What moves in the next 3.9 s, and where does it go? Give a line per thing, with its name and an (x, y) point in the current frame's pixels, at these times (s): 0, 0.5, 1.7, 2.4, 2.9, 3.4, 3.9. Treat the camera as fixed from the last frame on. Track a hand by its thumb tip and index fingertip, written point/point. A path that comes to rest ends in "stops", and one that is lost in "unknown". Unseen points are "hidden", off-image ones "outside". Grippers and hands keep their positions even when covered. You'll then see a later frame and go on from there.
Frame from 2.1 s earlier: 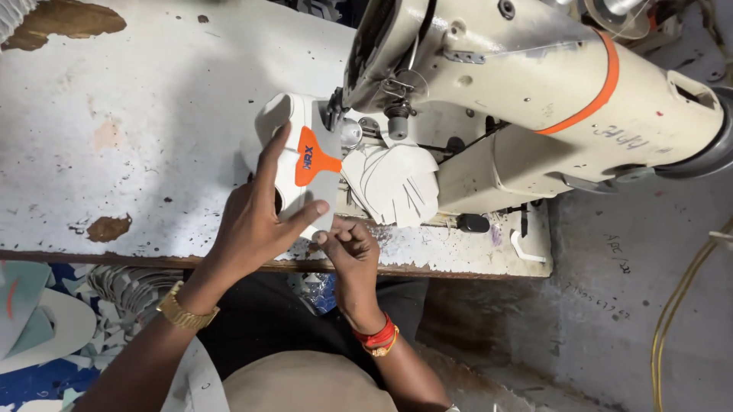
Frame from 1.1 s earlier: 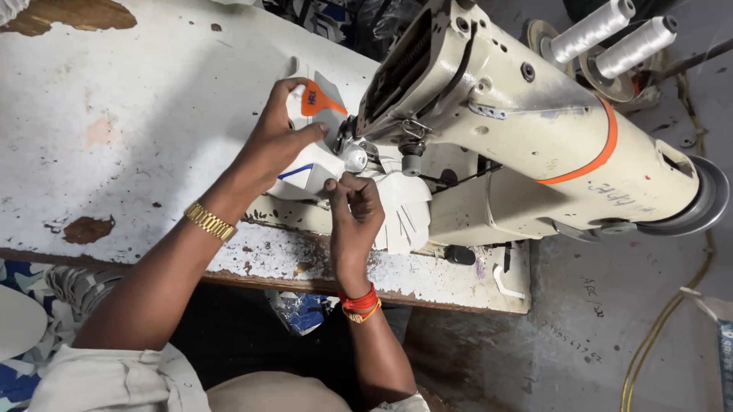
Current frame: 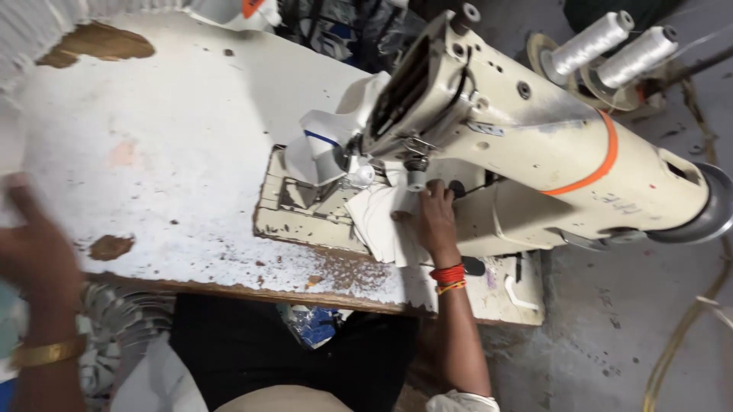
grey and white shoe upper with orange heel patch: hidden outside (241, 227) (265, 261) (285, 261) (332, 241) (320, 215)
white rounded heel stiffener: hidden hidden (250, 332) (300, 244) hidden hidden hidden
left hand: (47, 205)/(34, 215) outside (167, 289)/(186, 278) (250, 258)/(251, 227) (257, 252)/(263, 224) (334, 218)/(331, 194) (332, 188)/(333, 163)
right hand: (394, 217)/(417, 192) (394, 226)/(408, 198) (285, 316)/(279, 309) (310, 273)/(306, 235) (286, 295)/(303, 247) (343, 277)/(357, 239) (326, 254)/(347, 218)

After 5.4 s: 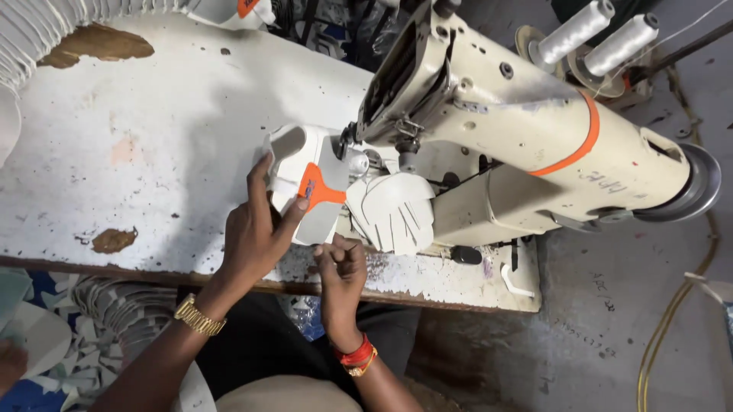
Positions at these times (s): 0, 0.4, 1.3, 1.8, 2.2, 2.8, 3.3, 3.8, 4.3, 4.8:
grey and white shoe upper with orange heel patch: (308, 183) (308, 202) (318, 145) (340, 135) stops
grey and white shoe upper with orange heel patch: hidden hidden hidden hidden hidden hidden (262, 180) (225, 239) (265, 233) (289, 236)
white rounded heel stiffener: hidden hidden hidden (406, 202) (388, 207) (341, 231) (251, 277) (308, 278) (295, 217) hidden
left hand: (303, 198)/(268, 156) (314, 234)/(315, 190) (328, 137)/(310, 85) (337, 123)/(327, 70) unknown
right hand: (323, 250)/(331, 242) (306, 275)/(316, 265) (339, 206)/(342, 203) (391, 207)/(424, 184) (389, 203)/(417, 184) (347, 242)/(338, 237) (277, 280)/(267, 269) (322, 288)/(318, 282) (306, 254)/(304, 215) (299, 271)/(314, 222)

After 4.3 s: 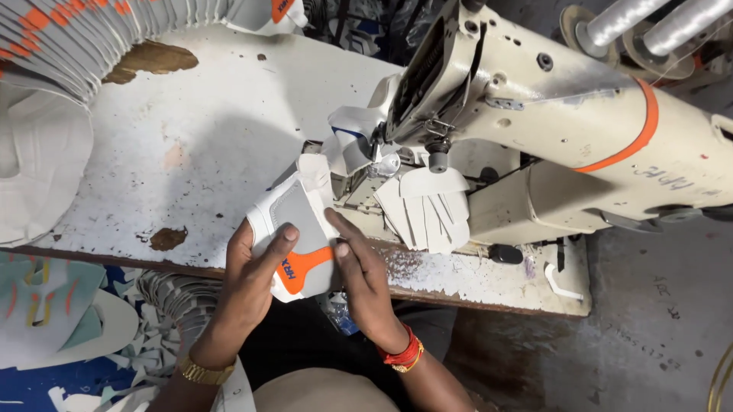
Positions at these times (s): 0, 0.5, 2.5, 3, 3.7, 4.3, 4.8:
grey and white shoe upper with orange heel patch: (295, 232) (317, 236) (348, 186) (346, 194) (335, 156) (370, 132) (363, 136)
left hand: (290, 232)/(294, 206) (311, 223)/(320, 204) (348, 171)/(341, 161) (366, 235)/(359, 180) (349, 142)/(344, 110) (395, 121)/(393, 47) (263, 123)/(216, 90)
right hand: (337, 252)/(334, 213) (330, 270)/(345, 219) (405, 204)/(413, 192) (362, 266)/(366, 251) (354, 196)/(361, 184) (403, 198)/(403, 194) (437, 182)/(468, 162)

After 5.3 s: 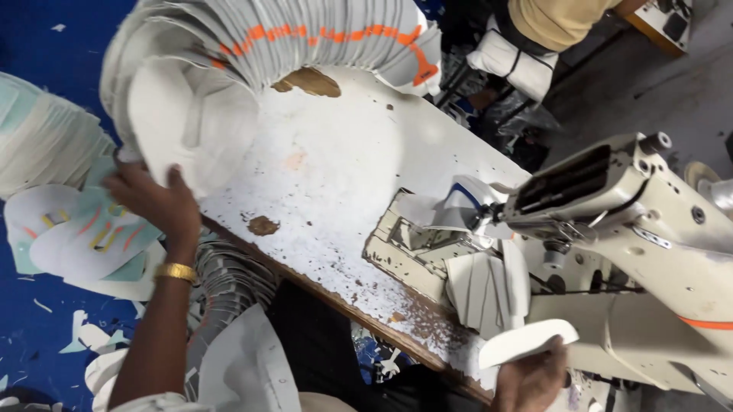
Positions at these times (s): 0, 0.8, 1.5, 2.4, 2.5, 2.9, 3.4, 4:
grey and white shoe upper with orange heel patch: (192, 120) (352, 225) (355, 264) (366, 273) (374, 274) (436, 260) (426, 241) (428, 223)
white rounded heel stiffener: (527, 342) (468, 308) (405, 272) hidden hidden hidden hidden hidden
left hand: (177, 168)/(140, 160) (309, 282)/(312, 244) (351, 263)/(355, 241) (371, 254)/(381, 241) (387, 251)/(395, 240) (465, 253)/(465, 233) (455, 230)/(458, 209) (458, 208)/(467, 194)
right hand: (544, 339)/(541, 327) (388, 299)/(378, 283) (411, 283)/(427, 253) (376, 306)/(402, 259) (383, 312)/(409, 265) (449, 305)/(471, 267) (435, 275)/(439, 252) (479, 252)/(508, 242)

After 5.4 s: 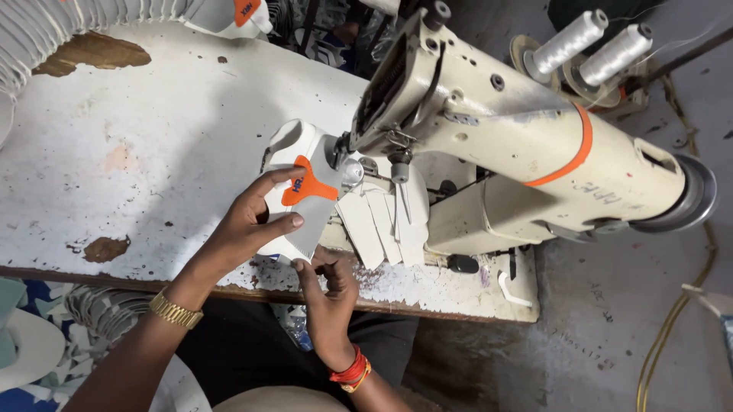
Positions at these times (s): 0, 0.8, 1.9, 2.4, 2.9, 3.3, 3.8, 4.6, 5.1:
grey and white shoe upper with orange heel patch: (301, 190) (309, 139) (323, 133) stops
grey and white shoe upper with orange heel patch: hidden hidden hidden hidden outside (18, 170) (199, 205) (220, 248) (227, 233)
white rounded heel stiffener: hidden hidden (390, 201) (397, 204) (398, 232) (264, 278) (200, 299) (285, 294) (269, 215)
left hand: (303, 222)/(304, 173) (322, 135)/(310, 83) unknown
right hand: (302, 265)/(308, 255) (335, 193)/(337, 191) (393, 202)/(395, 198) (403, 209)/(404, 184) (410, 243)/(414, 220) (289, 284)/(297, 289) (245, 287)/(245, 282) (319, 295)/(313, 287) (290, 249)/(288, 211)

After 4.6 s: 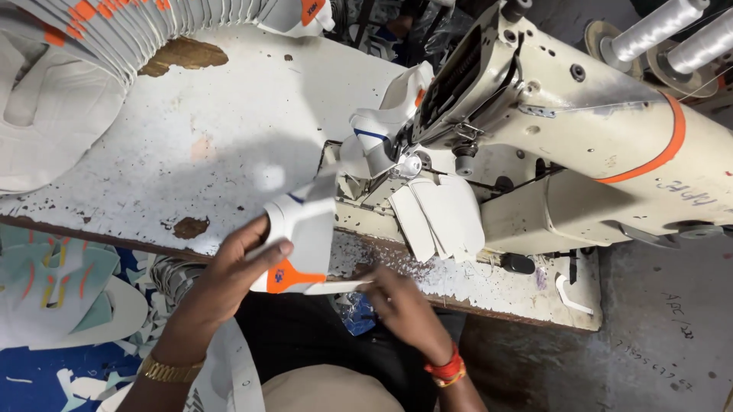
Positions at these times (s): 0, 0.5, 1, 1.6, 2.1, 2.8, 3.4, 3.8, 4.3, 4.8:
grey and white shoe upper with orange heel patch: (380, 129) (380, 129) (380, 129) (380, 129) (380, 129) hidden hidden (423, 50) hidden hidden
grey and white shoe upper with orange heel patch: (298, 238) (300, 226) (315, 226) (338, 228) (378, 202) (362, 183) (360, 173) (360, 180) (375, 168) (359, 172)
white rounded heel stiffener: (338, 286) (329, 209) hidden hidden hidden hidden hidden hidden hidden hidden
left hand: (293, 251)/(303, 225) (285, 223)/(293, 199) (302, 220)/(308, 196) (343, 201)/(347, 181) (391, 187)/(382, 169) (383, 161)/(387, 133) (379, 150)/(388, 128) (377, 156)/(379, 143) (378, 194)/(343, 131) (366, 197)/(364, 152)
right hand: (371, 290)/(365, 282) (347, 243)/(347, 205) (329, 267)/(341, 219) (361, 274)/(371, 231) (409, 246)/(415, 207) (374, 226)/(396, 192) (431, 168)/(447, 152) (440, 162)/(451, 149) (382, 238)/(386, 231) (360, 240)/(371, 227)

